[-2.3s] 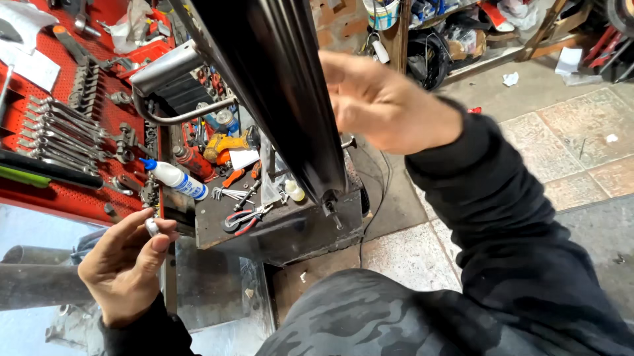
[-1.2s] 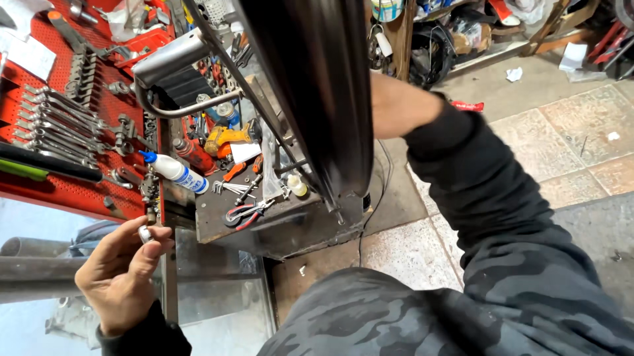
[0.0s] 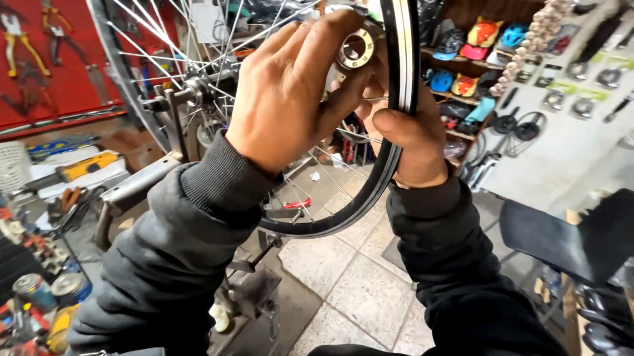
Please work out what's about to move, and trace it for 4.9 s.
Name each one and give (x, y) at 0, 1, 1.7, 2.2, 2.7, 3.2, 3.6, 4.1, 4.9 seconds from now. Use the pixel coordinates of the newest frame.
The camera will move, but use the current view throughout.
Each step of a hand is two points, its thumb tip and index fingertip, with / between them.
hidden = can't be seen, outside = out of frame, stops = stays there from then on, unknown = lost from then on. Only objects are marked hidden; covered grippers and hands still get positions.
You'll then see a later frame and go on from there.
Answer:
black-rimmed spoked bicycle wheel: (238, 89) (340, 109) (317, 86) (242, 77) (243, 73) (365, 103) (312, 106) (246, 95) (320, 173)
round metal spoke wrench: (354, 48) (385, 60) outside (377, 56) (376, 66) (372, 59) (338, 73) (286, 93) (192, 174)
left hand: (361, 76)/(353, 15) (387, 78)/(407, 49) outside (388, 81)/(378, 36) (365, 79)/(381, 44) (372, 64)/(367, 53) (326, 78)/(321, 79) (269, 93)/(296, 70) (220, 195)/(187, 192)
right hand: (387, 119)/(373, 69) (380, 136)/(410, 54) (396, 154)/(382, 67) (422, 92)/(381, 62) (388, 102)/(369, 52) (386, 113)/(403, 62) (350, 108)/(338, 58) (261, 132)/(279, 75) (417, 206)/(331, 194)

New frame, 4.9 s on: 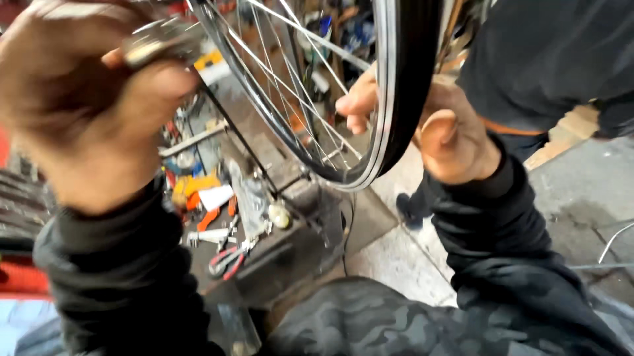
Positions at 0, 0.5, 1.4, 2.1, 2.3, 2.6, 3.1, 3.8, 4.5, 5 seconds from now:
black-rimmed spoked bicycle wheel: (327, 59) (251, 133) outside outside outside outside outside (349, 85) (346, 124) (275, 132)
round metal spoke wrench: (160, 44) (82, 253) outside outside outside outside outside (270, 49) (308, 208) hidden
left hand: (196, 74)/(163, 67) (108, 259)/(68, 256) outside outside outside outside outside (303, 70)/(253, 66) (304, 214)/(286, 217) (302, 219)/(287, 217)
right hand: (454, 121)/(352, 94) (287, 160)/(290, 159) (401, 45)/outside (442, 16)/outside (435, 37)/outside (404, 60)/outside outside (419, 12)/(378, 22) (336, 218)/(334, 210) (318, 217)/(314, 207)

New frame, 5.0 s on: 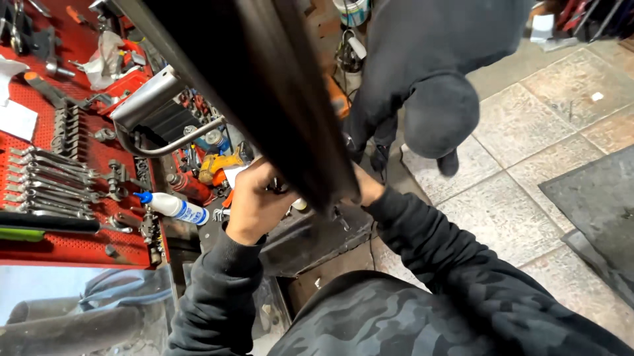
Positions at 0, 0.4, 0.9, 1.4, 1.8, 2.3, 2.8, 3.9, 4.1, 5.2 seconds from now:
black-rimmed spoked bicycle wheel: (267, 89) (225, 105) (214, 105) (211, 103) (195, 107) (206, 120) (335, 83) outside outside outside
round metal spoke wrench: hidden hidden hidden hidden hidden (232, 243) (240, 245) outside hidden outside
left hand: (298, 184)/(281, 181) (287, 189)/(288, 177) (293, 192)/(296, 180) (303, 188)/(308, 169) (287, 196)/(283, 180) (250, 227)/(246, 233) (252, 237)/(244, 240) unknown
right hand: (317, 182)/(314, 171) (322, 182)/(313, 180) (327, 185)/(313, 180) (322, 182)/(313, 179) (330, 186)/(326, 181) (332, 180)/(316, 161) (325, 154)/(300, 156) (205, 44)/outside outside unknown

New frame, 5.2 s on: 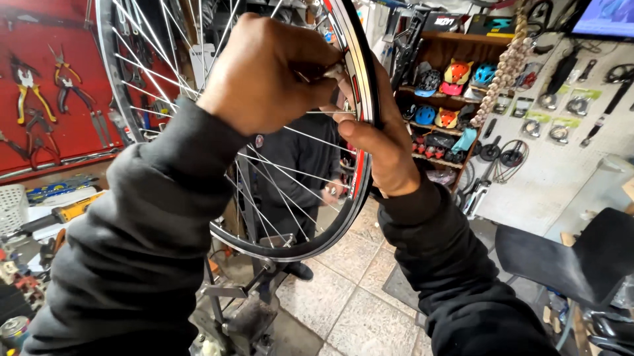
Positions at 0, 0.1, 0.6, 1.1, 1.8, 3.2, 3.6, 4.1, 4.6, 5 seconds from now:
black-rimmed spoked bicycle wheel: (233, 114) (236, 112) (303, 107) (283, 97) (259, 112) (279, 124) (225, 127) (230, 122) (305, 132) (330, 148)
round metal spoke wrench: (327, 74) (328, 75) (329, 85) (335, 88) hidden (294, 47) (327, 97) (317, 81) (305, 90) (312, 75)
left hand: (327, 90)/(334, 61) (326, 92)/(335, 64) (333, 87)/(330, 74) (329, 91)/(324, 83) (338, 82)/(325, 117) (303, 69)/(285, 54) (325, 96)/(321, 72) (319, 75)/(313, 69) (318, 103)/(320, 82) (314, 83)/(316, 79)
right hand: (348, 131)/(352, 48) (349, 129)/(355, 49) (341, 152)/(371, 79) (353, 153)/(350, 80) (395, 131)/(375, 94) (360, 223)/(338, 120) (350, 184)/(330, 93) (339, 178)/(326, 89) (329, 181)/(349, 94) (348, 167)/(356, 84)

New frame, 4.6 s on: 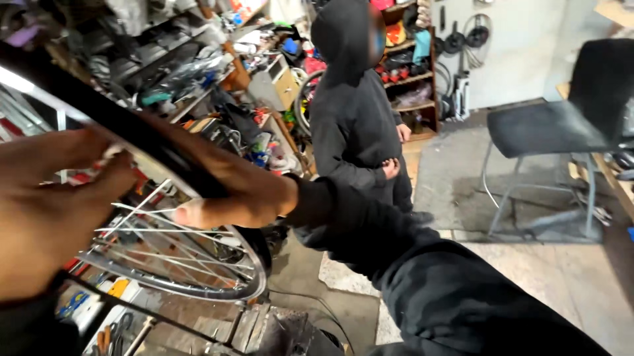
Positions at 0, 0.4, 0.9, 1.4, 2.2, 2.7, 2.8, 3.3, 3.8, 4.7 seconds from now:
black-rimmed spoked bicycle wheel: (134, 193) (166, 194) (157, 203) (171, 223) (167, 214) (153, 244) (136, 198) (92, 184) (169, 245) (178, 274)
round metal spoke wrench: (114, 153) (108, 137) hidden hidden hidden hidden hidden (114, 139) (65, 278) outside
left hand: (134, 157)/(129, 135) (108, 148)/(125, 133) (122, 177)/(141, 173) (107, 219)/(131, 188) (103, 178)/(133, 165) unknown
right hand: (188, 219)/(164, 129) (191, 201)/(161, 117) (177, 186)/(134, 163) (152, 185)/(143, 163) (150, 216)/(104, 175) (108, 197)/(84, 164) (127, 189)/(97, 152) (242, 179)/(173, 182) (260, 253)/(195, 244) (236, 285)/(214, 318)

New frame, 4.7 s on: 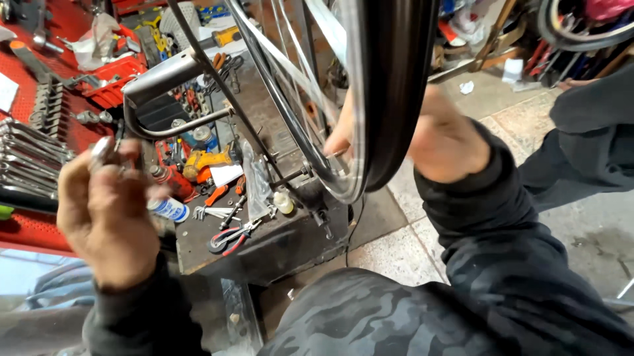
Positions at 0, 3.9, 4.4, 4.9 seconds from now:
black-rimmed spoked bicycle wheel: (342, 74) (294, 64) (290, 64) (287, 106)
round metal spoke wrench: (103, 153) hidden hidden (119, 223)
right hand: (389, 142)/(335, 147) (282, 0)/outside (356, 128)/(307, 82) (300, 152)/(290, 138)

